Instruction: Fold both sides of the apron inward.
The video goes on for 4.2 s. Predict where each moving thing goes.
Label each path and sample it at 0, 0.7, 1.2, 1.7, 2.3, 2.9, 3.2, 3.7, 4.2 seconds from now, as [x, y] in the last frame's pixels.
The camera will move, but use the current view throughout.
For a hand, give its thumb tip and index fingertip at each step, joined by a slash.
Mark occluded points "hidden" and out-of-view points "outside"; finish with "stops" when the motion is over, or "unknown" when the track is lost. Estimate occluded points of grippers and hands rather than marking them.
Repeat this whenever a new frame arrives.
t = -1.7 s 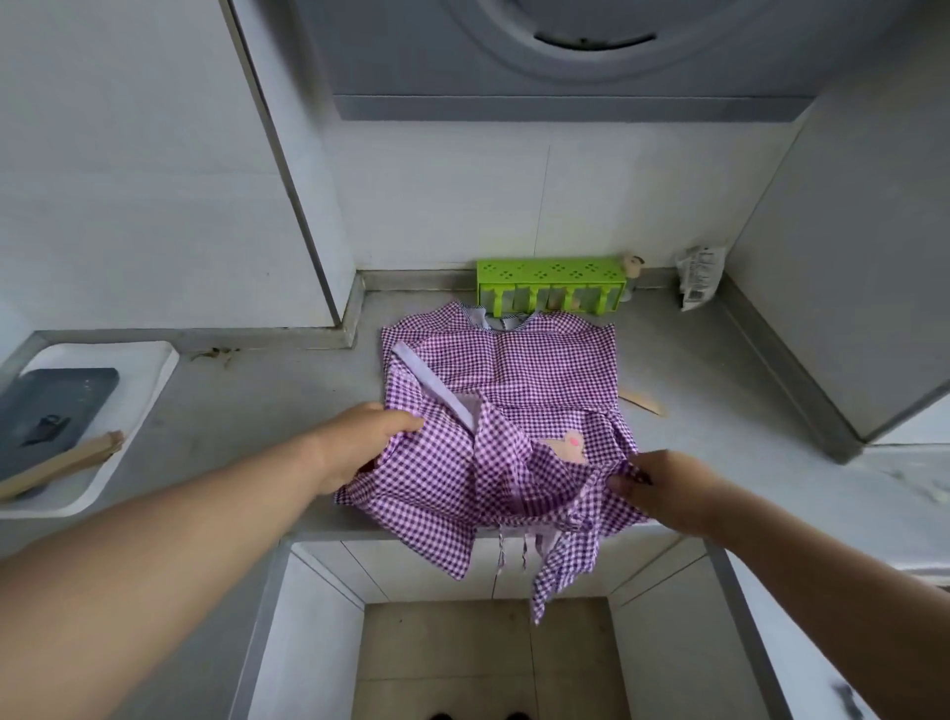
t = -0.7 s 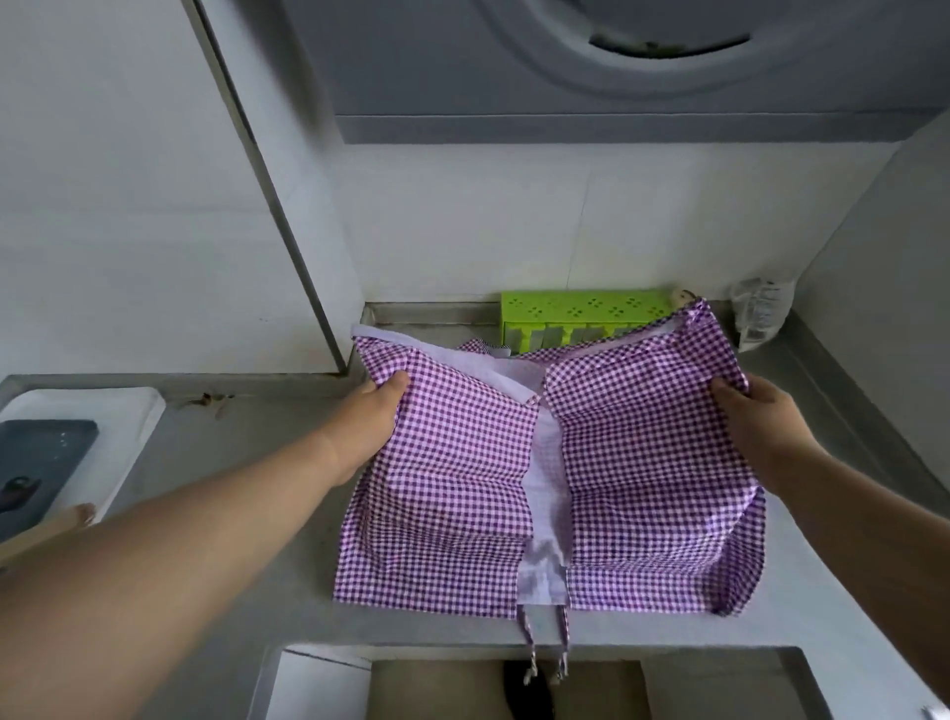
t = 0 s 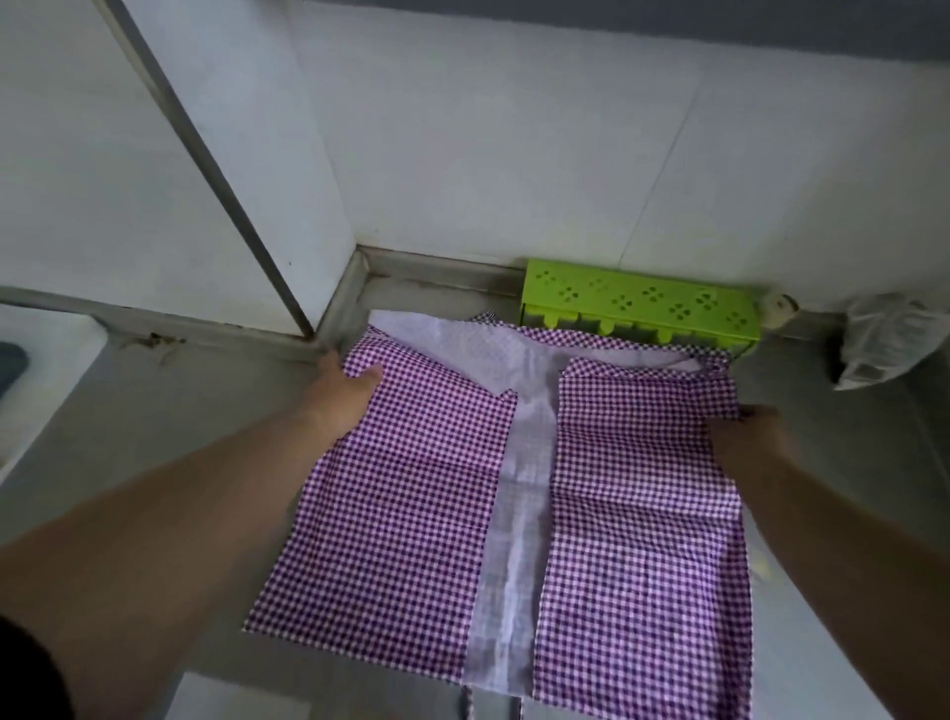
purple checkered apron: [527, 512] [522, 521] [508, 569] [496, 597] [480, 604] [476, 615] [477, 617] [505, 606] [492, 610]
left hand: [382, 355]/[344, 354] [371, 551]/[375, 477] [348, 682]/[372, 563] [295, 708]/[353, 605] [251, 669]/[305, 654] outside/[458, 706] outside outside outside
right hand: [714, 429]/[726, 433] [558, 528]/[575, 472] [526, 679]/[556, 595] outside/[587, 703] outside outside outside outside outside

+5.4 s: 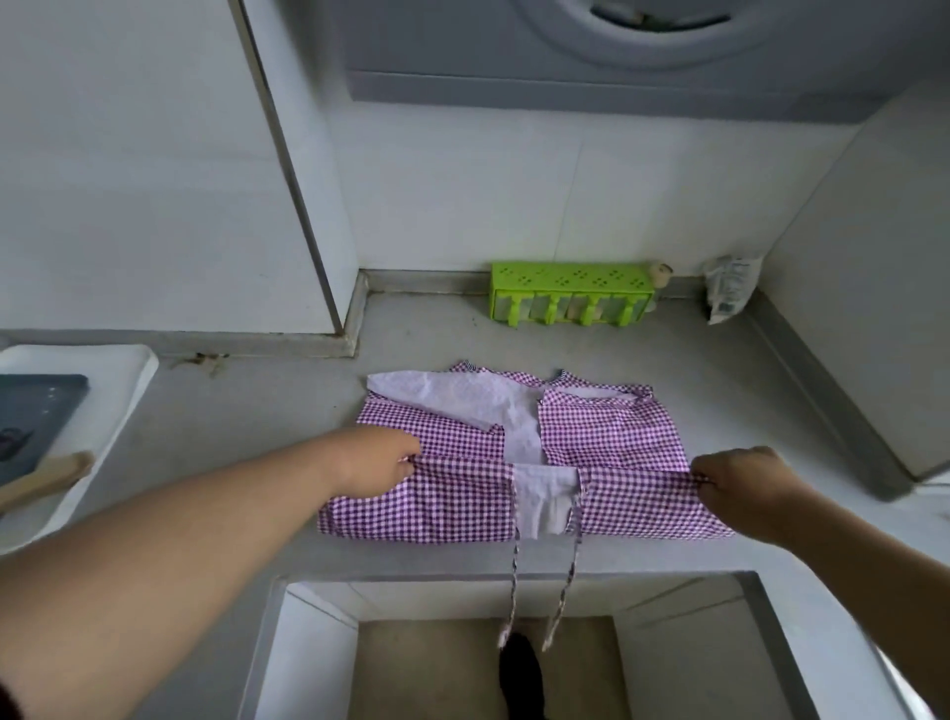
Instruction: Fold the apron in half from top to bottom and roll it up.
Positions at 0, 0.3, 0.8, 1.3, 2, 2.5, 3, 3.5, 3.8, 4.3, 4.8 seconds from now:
purple checkered apron: [522, 466] [532, 425] [528, 424] [525, 428] [521, 422] [519, 412] [505, 417] [463, 415] [502, 409] [530, 432] [530, 441]
left hand: [412, 464]/[407, 471] [424, 352]/[412, 367] [491, 420]/[485, 389] [496, 443]/[485, 383] [483, 409]/[478, 374] [424, 422]/[371, 424] [391, 430]/[388, 433] [362, 382]/[358, 367] [458, 378]/[462, 371] [526, 448]/[515, 436] [512, 473]/[501, 403]
right hand: [700, 472]/[689, 481] [664, 374]/[667, 381] [588, 390]/[582, 364] [523, 367]/[515, 373] [505, 412]/[492, 377] [502, 413]/[492, 372] [533, 426]/[538, 396] [516, 447]/[531, 406] [547, 425]/[544, 420] [576, 420]/[600, 418] [549, 447]/[556, 414]

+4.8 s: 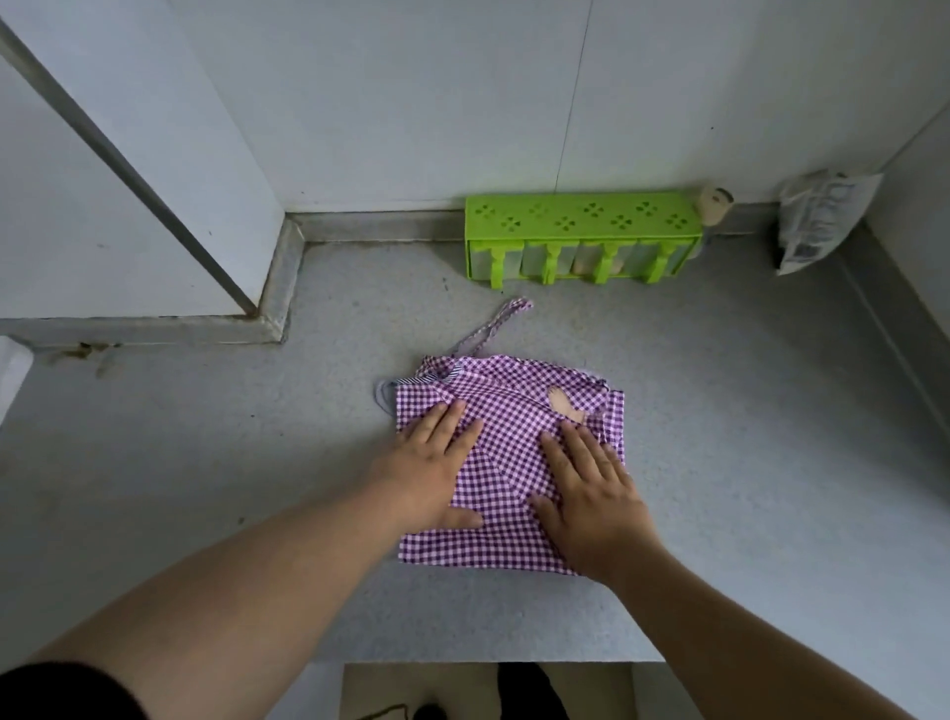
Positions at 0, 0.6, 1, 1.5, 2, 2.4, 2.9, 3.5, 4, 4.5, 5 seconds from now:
left hand: [484, 513]/[473, 410] [397, 404]/[401, 359] [405, 402]/[394, 401] [351, 395]/[343, 398] [387, 392]/[386, 379] [338, 380]/[323, 376] [454, 455]/[455, 444] [489, 486]/[481, 401] [486, 523]/[478, 399] [481, 529]/[481, 402] [483, 521]/[474, 398]
right hand: [533, 486]/[547, 429] [492, 439]/[507, 388] [491, 442]/[506, 390] [491, 441]/[506, 389] [490, 439]/[504, 388] [491, 441]/[505, 390] [491, 442]/[505, 391] [501, 366]/[506, 367] [510, 421]/[507, 396] [570, 396]/[574, 394] [500, 467]/[511, 410]

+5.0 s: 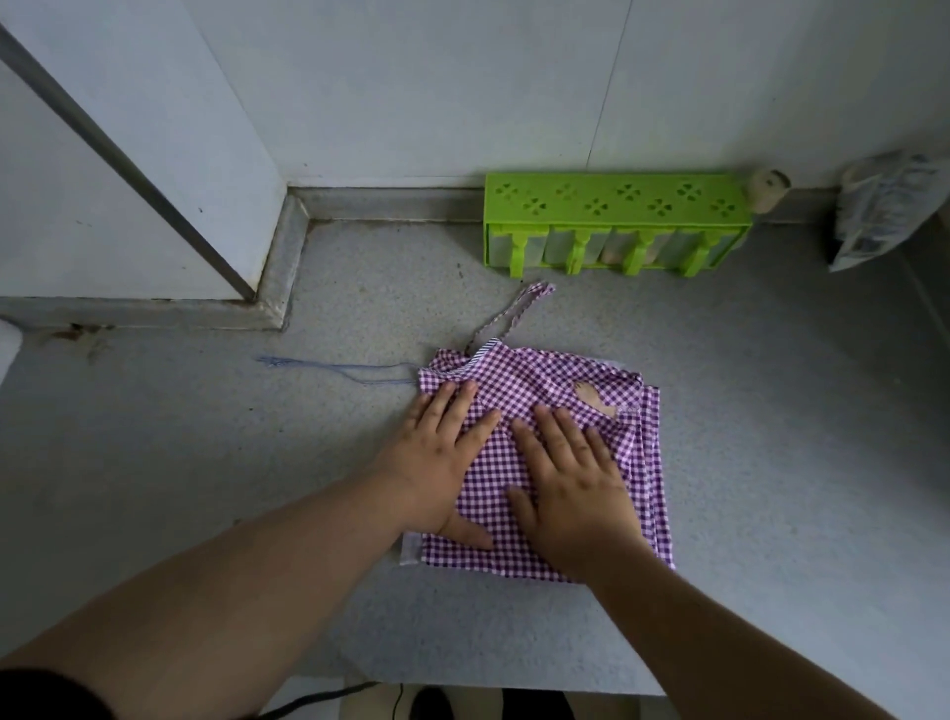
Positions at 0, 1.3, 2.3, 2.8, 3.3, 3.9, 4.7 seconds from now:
purple checkered apron: [534, 463] [534, 463] [542, 453] [530, 451] [517, 436] [521, 441] [525, 445]
left hand: [495, 538]/[488, 402] [466, 547]/[475, 415] [444, 504]/[455, 468] [438, 437]/[427, 428] [424, 417]/[419, 422] [474, 411]/[478, 381] [464, 399]/[464, 403]
right hand: [514, 481]/[528, 418] [524, 545]/[518, 464] [594, 506]/[590, 491] [617, 453]/[615, 432] [528, 416]/[527, 371] [518, 385]/[522, 391] [525, 393]/[524, 391]

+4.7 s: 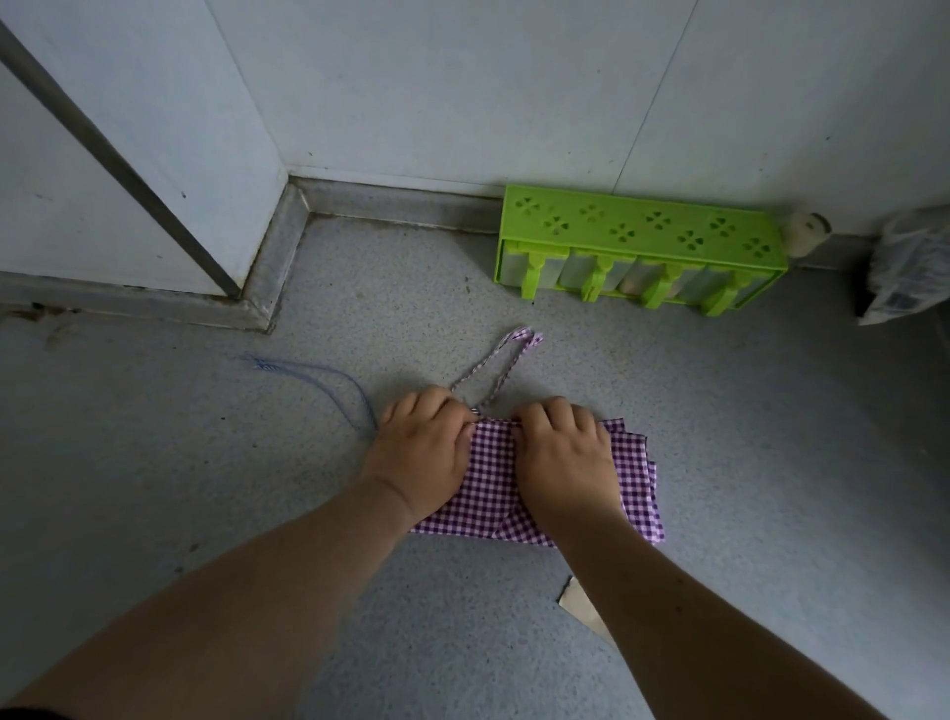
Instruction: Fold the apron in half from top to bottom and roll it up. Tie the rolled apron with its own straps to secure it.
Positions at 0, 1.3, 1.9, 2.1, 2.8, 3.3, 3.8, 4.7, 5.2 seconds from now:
purple checkered apron: [522, 481] [515, 478] [531, 479] [527, 475] [532, 492] [572, 513] [523, 546] [508, 548] [498, 550]
left hand: [462, 425]/[461, 428] [448, 423]/[448, 430] [451, 421]/[451, 431] [448, 407]/[457, 416] [423, 389]/[475, 389] [441, 405]/[469, 402] [464, 413]/[484, 436] [548, 439]/[530, 462] [581, 477]/[531, 458]
right hand: [528, 426]/[527, 422] [512, 403]/[501, 394] [469, 487]/[485, 452] [476, 487]/[488, 472] [522, 439]/[528, 474] [600, 422]/[591, 414] [556, 449]/[547, 460] [558, 460]/[554, 472] [584, 473]/[575, 490]

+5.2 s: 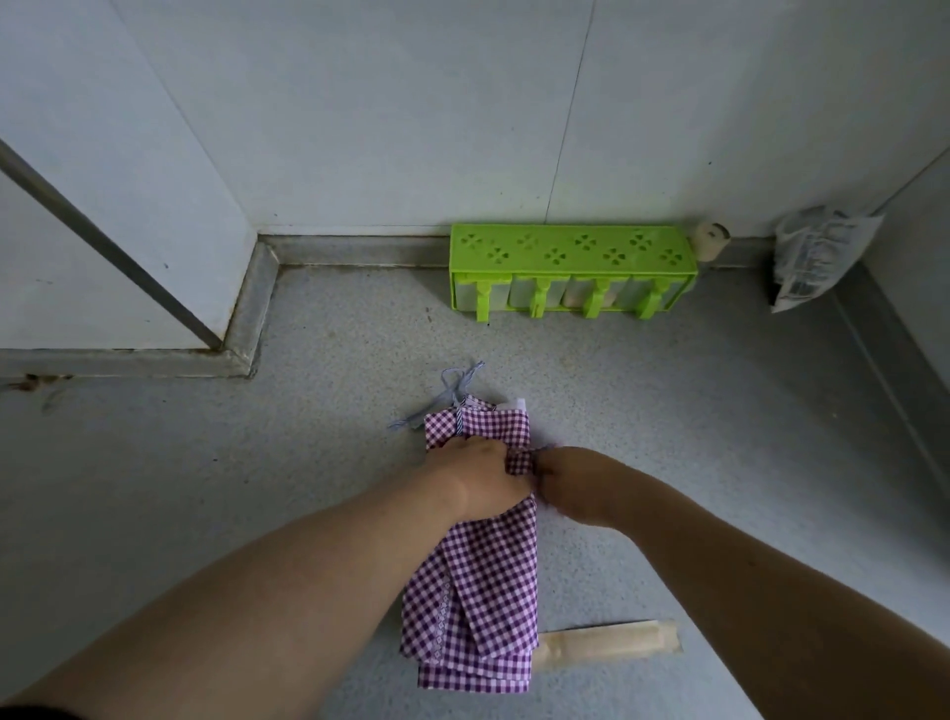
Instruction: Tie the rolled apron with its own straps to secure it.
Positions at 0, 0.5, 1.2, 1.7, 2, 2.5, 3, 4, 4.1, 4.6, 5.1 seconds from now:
purple checkered apron: [475, 546] [480, 550] [484, 551] [490, 552] [487, 553] [485, 550] [465, 560] [472, 565] stops
left hand: [540, 472]/[499, 462] [537, 492]/[500, 458] [531, 475]/[529, 486] [548, 471]/[543, 464] [543, 465]/[546, 462] [544, 460]/[534, 469] [526, 467]/[511, 478] [522, 458]/[527, 447] [521, 455]/[522, 459] [524, 457]/[522, 462] [524, 459]/[530, 459]
right hand: [545, 469]/[540, 485] [555, 484]/[543, 481] [544, 448]/[559, 466] [543, 441]/[559, 466] [540, 460]/[550, 465] [559, 458]/[552, 462] [546, 456]/[544, 460] [512, 474]/[521, 484] [518, 469]/[532, 474] [519, 473]/[524, 489] [530, 474]/[549, 493]

